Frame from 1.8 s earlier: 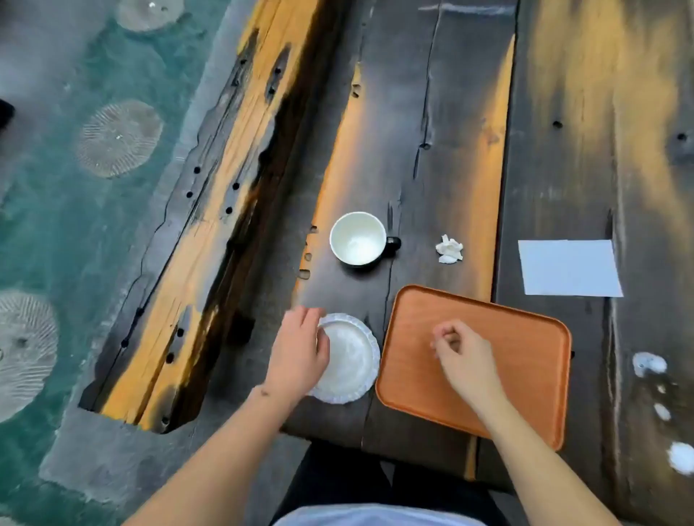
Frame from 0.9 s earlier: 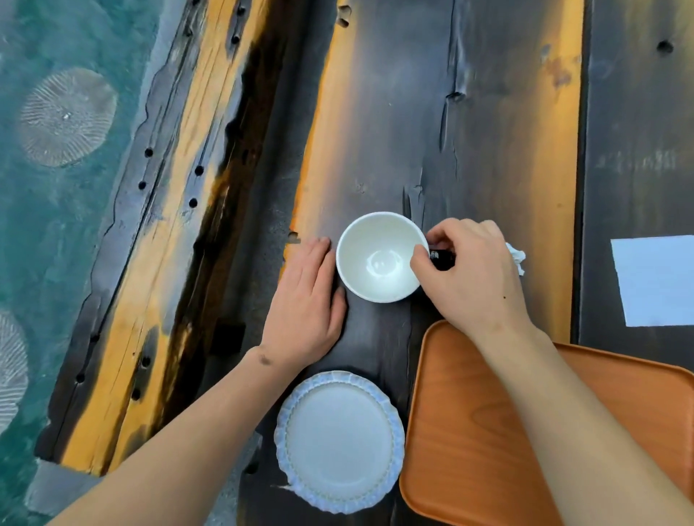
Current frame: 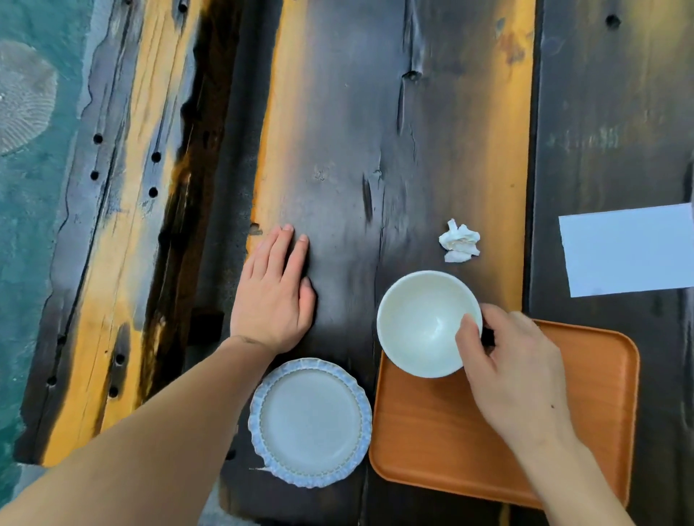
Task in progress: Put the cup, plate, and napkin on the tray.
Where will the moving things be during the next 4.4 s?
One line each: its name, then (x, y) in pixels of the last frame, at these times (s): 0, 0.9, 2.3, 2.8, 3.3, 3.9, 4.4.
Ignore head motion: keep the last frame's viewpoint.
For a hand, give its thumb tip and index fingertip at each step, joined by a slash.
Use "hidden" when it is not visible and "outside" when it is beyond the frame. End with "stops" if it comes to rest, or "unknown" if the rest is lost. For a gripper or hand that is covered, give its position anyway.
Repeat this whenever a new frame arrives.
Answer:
black cup with white interior: (428, 323) (427, 342) stops
white plate with blue rim: (310, 422) (310, 422) (311, 427) (407, 464) (454, 452) (454, 440) (454, 440)
left hand: (305, 276)/(296, 235) (305, 279)/(297, 238) (306, 277)/(298, 236) (322, 316)/(321, 275) (332, 340)/(321, 292) stops
right hand: (467, 318)/(466, 335) (462, 334)/(458, 334) (355, 422)/(361, 412) (458, 463)/(452, 455) (505, 451)/(496, 440) (502, 438)/(497, 429) (536, 319)/(533, 304)

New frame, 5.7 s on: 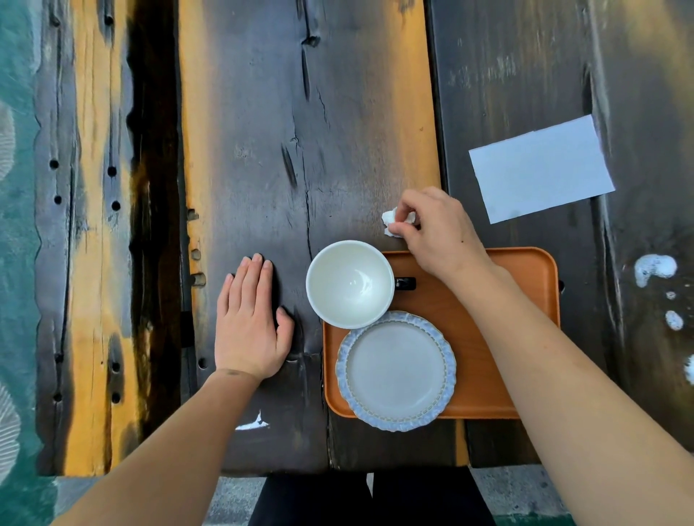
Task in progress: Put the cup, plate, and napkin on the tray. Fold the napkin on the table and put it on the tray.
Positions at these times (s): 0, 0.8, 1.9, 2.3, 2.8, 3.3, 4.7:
small crumpled white napkin: (396, 221) (446, 237) (441, 274) (443, 290) stops
left hand: (278, 306)/(262, 263) (278, 306)/(262, 264) (279, 306)/(263, 264) (283, 346)/(272, 312) (357, 494)/(369, 489) outside (623, 419)/(654, 424)
right hand: (393, 224)/(402, 218) (471, 243)/(452, 226) (439, 293)/(437, 280) (486, 378)/(491, 352) outside outside outside

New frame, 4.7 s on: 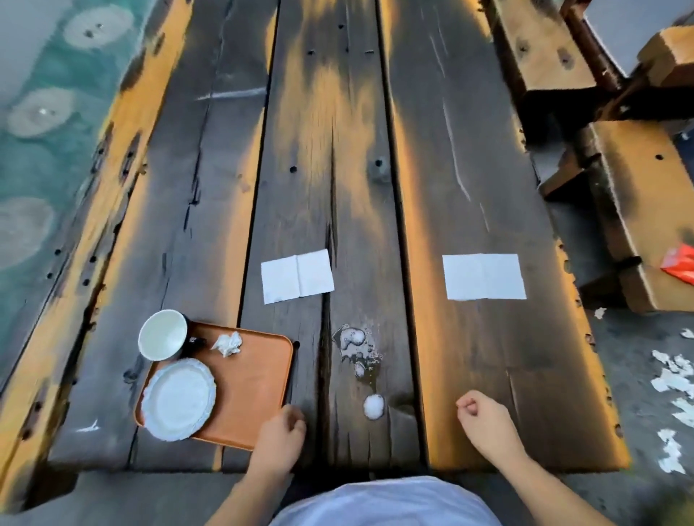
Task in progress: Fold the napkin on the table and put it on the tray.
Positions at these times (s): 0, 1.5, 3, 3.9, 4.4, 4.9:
white paper napkin: (297, 277) (301, 274) (220, 473) (282, 392) (275, 391) (258, 394)
white paper napkin: (484, 277) (478, 272) (281, 491) (282, 428) (280, 408) (257, 393)
left hand: (297, 425)/(304, 424) (294, 269)/(294, 274) (185, 483)/(190, 490) (248, 384)/(249, 387) (239, 375)/(235, 378) (230, 333)/(229, 331)
right hand: (464, 412)/(458, 414) (490, 266)/(491, 272) (284, 486)/(283, 501) (289, 422)/(286, 431) (284, 402)/(281, 409) (267, 385)/(265, 391)

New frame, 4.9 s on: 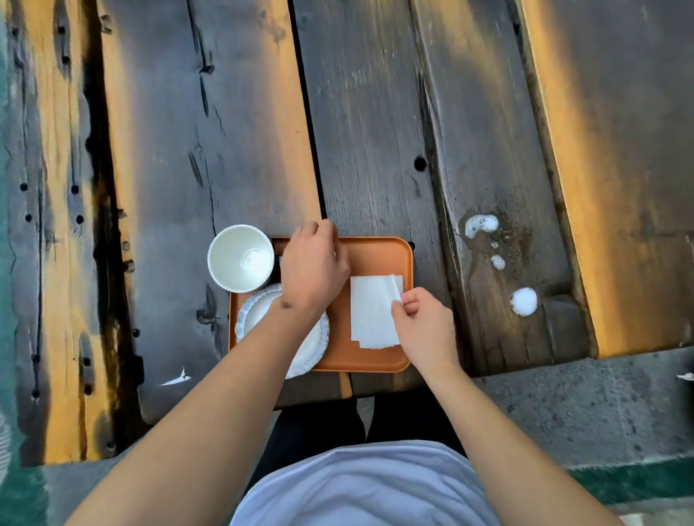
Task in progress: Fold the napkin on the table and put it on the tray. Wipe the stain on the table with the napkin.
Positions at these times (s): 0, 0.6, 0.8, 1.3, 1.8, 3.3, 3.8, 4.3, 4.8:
white paper napkin: (380, 311) (383, 309) (383, 303) (384, 290) (379, 298) (509, 172) (489, 227) (502, 276) (487, 281)
left hand: (333, 244)/(329, 243) (348, 177)/(353, 162) (356, 169)/(362, 147) (351, 168)/(352, 140) (353, 168)/(351, 139) (397, 155)/(401, 127) stops
right hand: (398, 301)/(398, 307) (413, 297)/(413, 303) (414, 289)/(413, 297) (401, 276)/(406, 271) (396, 282)/(405, 280) (505, 185)/(508, 184) (467, 260)/(471, 233) (497, 306)/(489, 284) (499, 290)/(495, 281)

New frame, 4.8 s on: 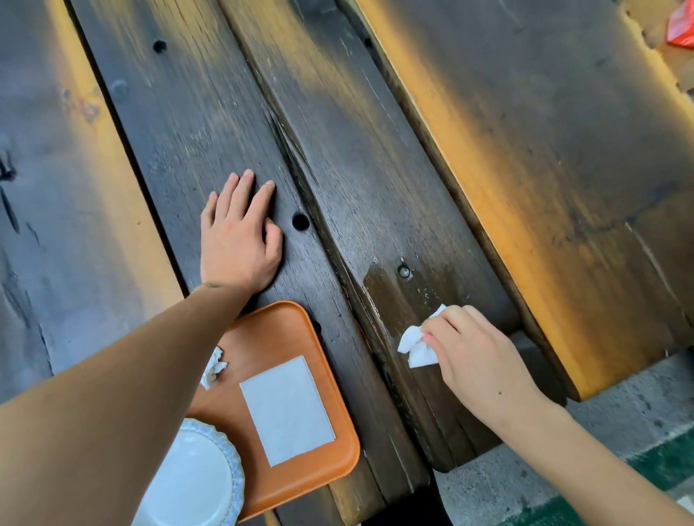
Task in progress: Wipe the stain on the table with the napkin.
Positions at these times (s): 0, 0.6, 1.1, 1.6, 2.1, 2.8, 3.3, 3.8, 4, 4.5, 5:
white paper napkin: (423, 338) (367, 280) (424, 332) (414, 281) (504, 371) (456, 318) (430, 306) (461, 299) (448, 381) (457, 351) (434, 288)
right hand: (439, 346)/(431, 337) (392, 281)/(376, 280) (450, 331)/(426, 332) (416, 282)/(417, 288) (504, 384)/(496, 380) (461, 339)/(455, 331) (442, 330)/(432, 321) (471, 309)/(457, 299) (465, 395)/(448, 386) (470, 368)/(456, 363) (444, 314)/(445, 299)

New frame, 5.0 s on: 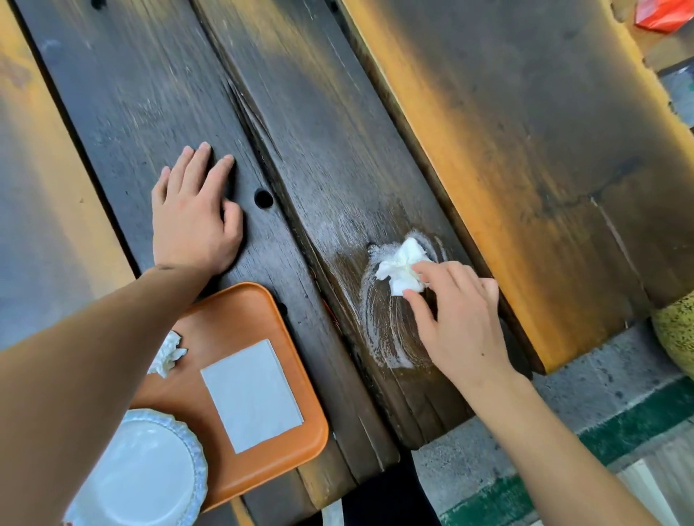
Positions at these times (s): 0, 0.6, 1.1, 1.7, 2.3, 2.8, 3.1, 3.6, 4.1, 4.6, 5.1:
white paper napkin: (403, 267) (431, 252) (422, 214) (384, 266) (354, 203) (395, 353) (409, 216) (427, 266) (465, 274) (370, 300) (401, 389)
right hand: (413, 293)/(415, 277) (434, 250)/(444, 254) (427, 223)/(418, 203) (422, 271)/(390, 264) (394, 208)/(359, 203) (413, 333)/(387, 336) (452, 217)/(407, 200) (474, 268)/(429, 249) (470, 291)/(454, 251) (414, 307)/(367, 281) (434, 369)/(398, 379)

